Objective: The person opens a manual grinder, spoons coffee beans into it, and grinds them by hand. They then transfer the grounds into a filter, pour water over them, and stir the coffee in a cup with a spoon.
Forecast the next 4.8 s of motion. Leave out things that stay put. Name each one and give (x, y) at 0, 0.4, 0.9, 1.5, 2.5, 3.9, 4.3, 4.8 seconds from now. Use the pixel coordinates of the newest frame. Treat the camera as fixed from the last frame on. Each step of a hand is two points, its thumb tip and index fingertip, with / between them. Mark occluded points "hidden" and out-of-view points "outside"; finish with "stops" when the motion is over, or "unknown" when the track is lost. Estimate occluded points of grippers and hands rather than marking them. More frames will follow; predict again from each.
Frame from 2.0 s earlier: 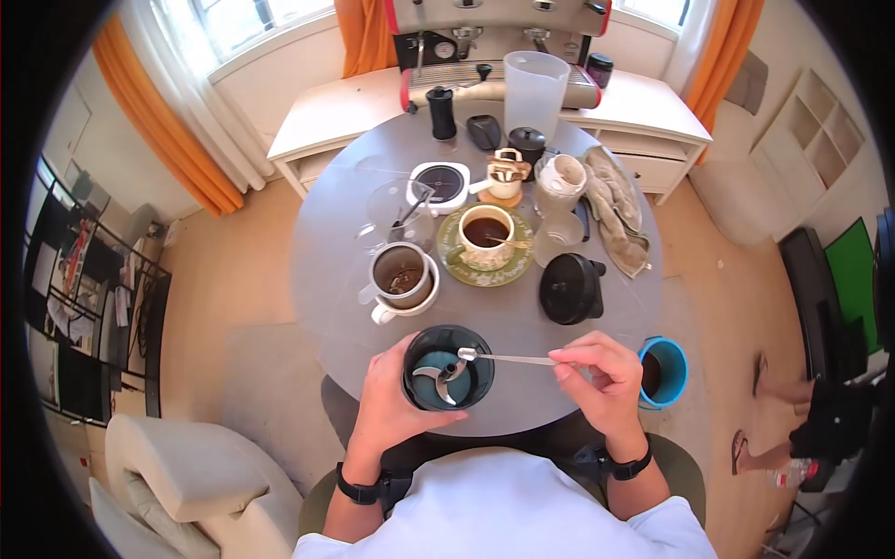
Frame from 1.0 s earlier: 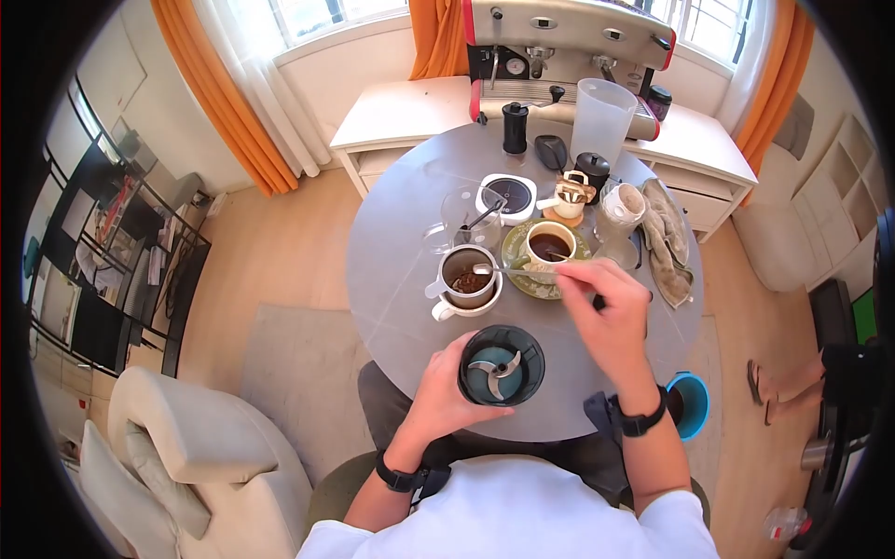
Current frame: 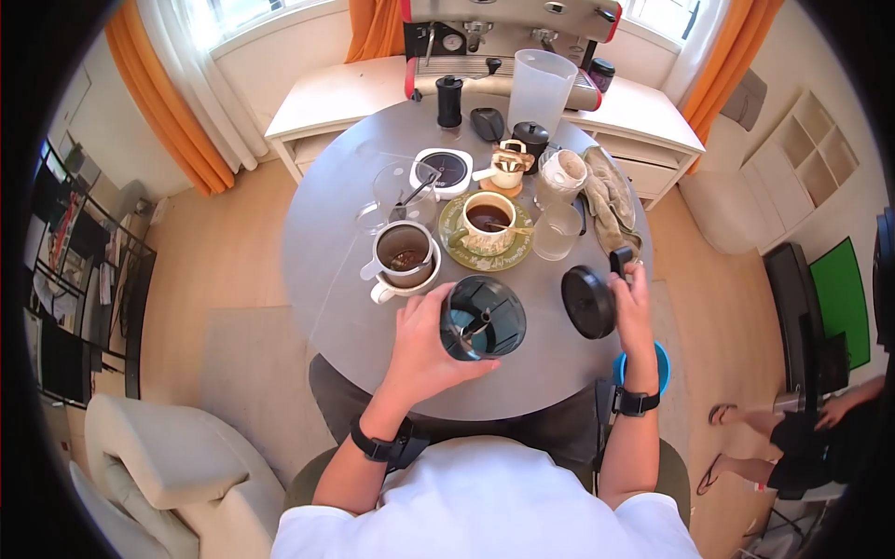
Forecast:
dark translucent grinder bowl with blades: (482, 319) (470, 329) (466, 330) (486, 320) (313, 260) (384, 160) stops
black grinder lid with crank: (592, 299) (505, 313) (485, 319) (518, 306) (253, 258) (378, 132) stops
long thin metal spoon: (417, 266) (417, 266) (417, 266) (417, 266) (417, 266) (417, 266) (446, 290) (505, 315)
metal mesh filter with handle: (404, 250) (404, 250) (404, 250) (404, 250) (404, 250) (404, 250) (420, 285) (484, 303)
white ceramic mug: (408, 275) (408, 275) (408, 275) (408, 275) (408, 275) (410, 269) (427, 302) (482, 296)
left hand: (490, 362)/(455, 284) (498, 362)/(468, 282) (499, 361)/(466, 284) (506, 341)/(469, 269) (311, 295)/(253, 239) (387, 298)/(375, 291) (399, 319)/(402, 322) (446, 335)/(435, 335)
right hand: (613, 274)/(618, 272) (533, 279)/(546, 264) (513, 286)/(528, 270) (542, 266)/(550, 253) (519, 322)/(509, 322) (515, 330)/(513, 328) (493, 339)/(501, 307) (512, 331)/(528, 312)

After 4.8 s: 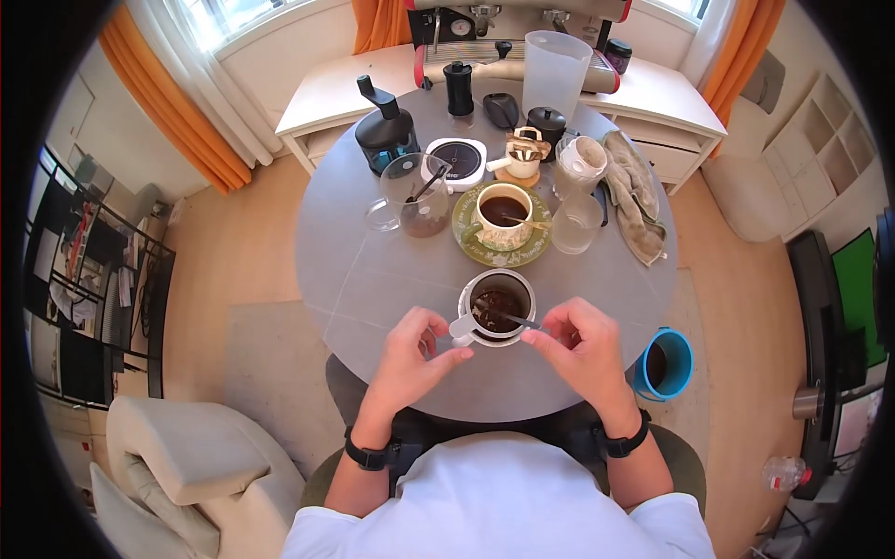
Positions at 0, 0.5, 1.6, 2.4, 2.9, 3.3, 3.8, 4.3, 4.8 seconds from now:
long thin metal spoon: (519, 320) (522, 315) (511, 309) (523, 331) (529, 325) (528, 325) (526, 326) (527, 299) (524, 315)
left hand: (459, 338)/(448, 337) (468, 330)/(464, 347) (460, 320)/(463, 342) (471, 332)/(470, 351) (470, 331)/(472, 347) (469, 330)/(470, 350) (472, 328)/(472, 346) (468, 328)/(469, 347) (465, 330)/(463, 347)
right hand: (527, 336)/(544, 315) (539, 310)/(560, 316) (521, 321)/(543, 335) (537, 321)/(558, 335) (541, 313)/(565, 330) (516, 354)/(544, 360) (541, 312)/(564, 328) (538, 300)/(559, 316) (507, 340)/(530, 346)

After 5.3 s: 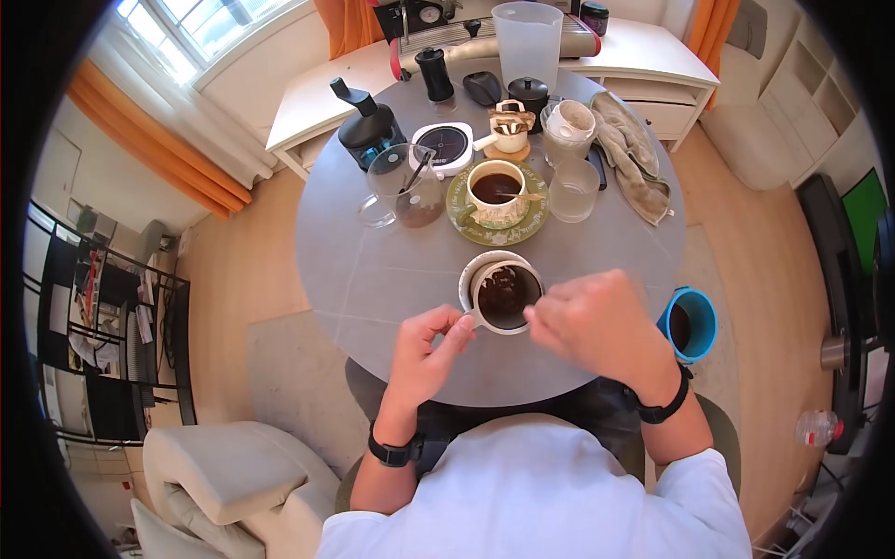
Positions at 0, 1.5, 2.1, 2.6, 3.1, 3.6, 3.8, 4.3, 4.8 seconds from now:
long thin metal spoon: (523, 310) (517, 321) (512, 323) (535, 298) (522, 286) (511, 316) (528, 313) (506, 294) (513, 310)

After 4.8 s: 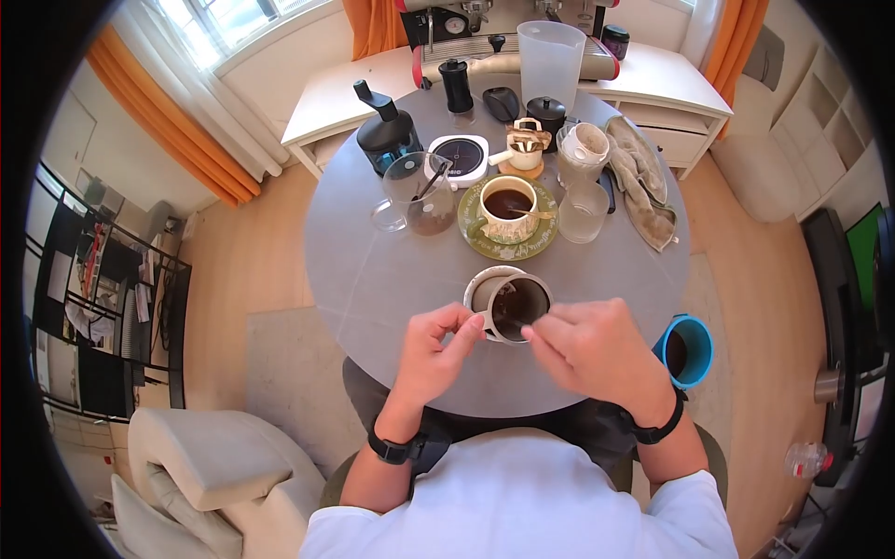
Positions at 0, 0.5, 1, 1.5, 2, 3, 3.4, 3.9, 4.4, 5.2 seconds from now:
long thin metal spoon: (517, 323) (537, 331) (547, 325) (547, 323) (525, 318) (536, 339) (519, 348) (550, 340) (557, 345) (535, 351)
left hand: (478, 317)/(480, 336) (478, 310)/(482, 333) (482, 327)/(485, 348) (476, 328)/(480, 349) (471, 326)/(477, 345) (471, 325)/(479, 346) (476, 326)/(485, 346) (485, 343)/(486, 360) (489, 344)/(490, 359) (482, 340)/(487, 357)
right hand: (536, 332)/(561, 343) (547, 327)/(572, 334) (558, 327)/(580, 335) (555, 331)/(580, 343) (540, 335)/(563, 345) (543, 333)/(569, 344) (538, 340)/(563, 351) (565, 357)/(590, 373) (566, 359)/(590, 376) (551, 359)/(572, 368)

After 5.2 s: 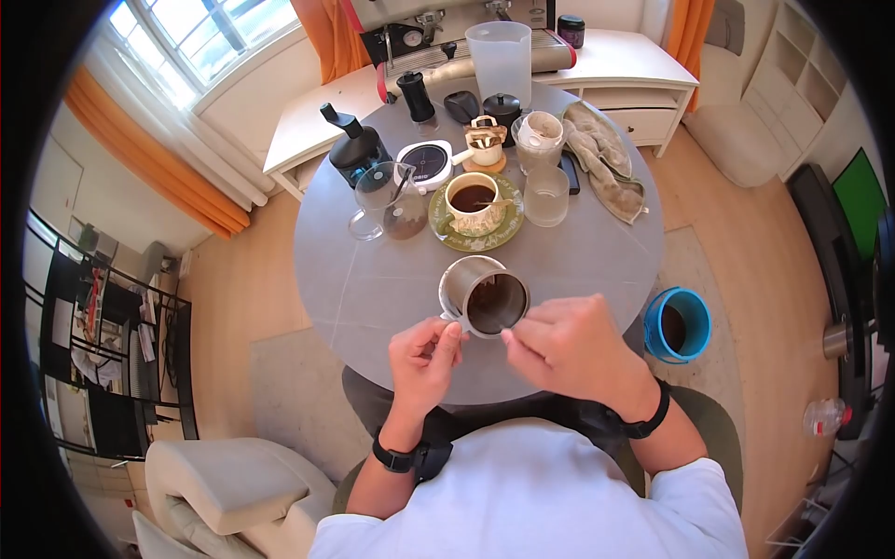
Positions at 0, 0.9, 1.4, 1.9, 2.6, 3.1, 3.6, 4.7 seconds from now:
long thin metal spoon: (501, 326) (492, 322) (516, 303) (505, 286) (501, 320) (513, 284) (503, 296) (486, 319)
right hand: (518, 331)/(540, 339) (515, 321)/(535, 329) (517, 314)/(539, 327) (516, 309)/(539, 322) (518, 317)/(542, 330) (518, 305)/(539, 316) (518, 313)/(540, 323) (508, 316)/(530, 321)

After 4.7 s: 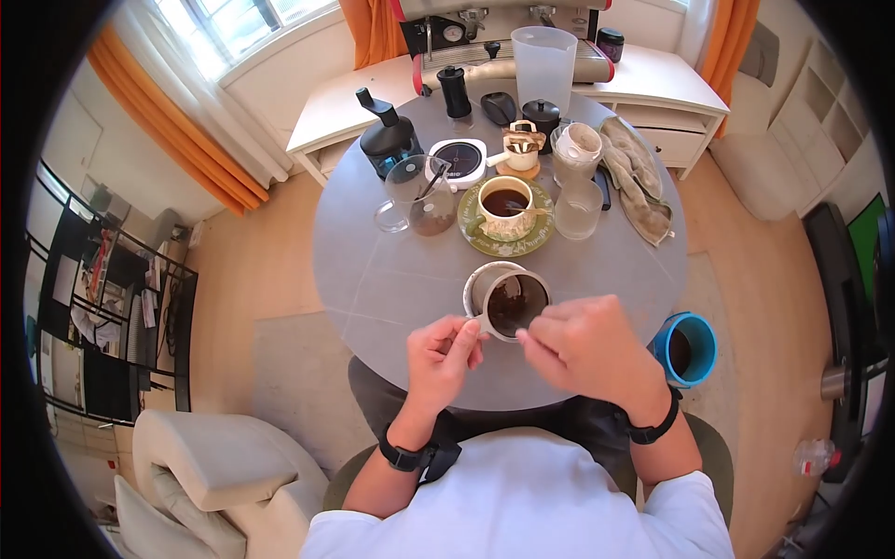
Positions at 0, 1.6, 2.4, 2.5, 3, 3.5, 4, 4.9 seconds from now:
long thin metal spoon: (515, 328) (549, 293) (521, 311) (530, 281) (516, 293) (502, 304) (522, 275) (531, 307)
metal mesh filter with handle: (513, 303) (516, 304) (511, 303) (507, 302) (492, 289) (499, 294) (485, 289) (470, 281)
left hand: (473, 321)/(483, 337) (475, 323)/(486, 338) (470, 322)/(483, 337) (464, 319)/(478, 336) (449, 298)/(465, 318) (459, 306)/(473, 325) (436, 302)/(449, 319) (424, 291)/(432, 308)
right hand: (538, 328)/(558, 335) (555, 318)/(577, 328) (535, 320)/(555, 330) (540, 295)/(560, 306) (512, 279)/(529, 285) (523, 292)/(546, 300) (553, 275)/(577, 287) (586, 282)/(585, 317)

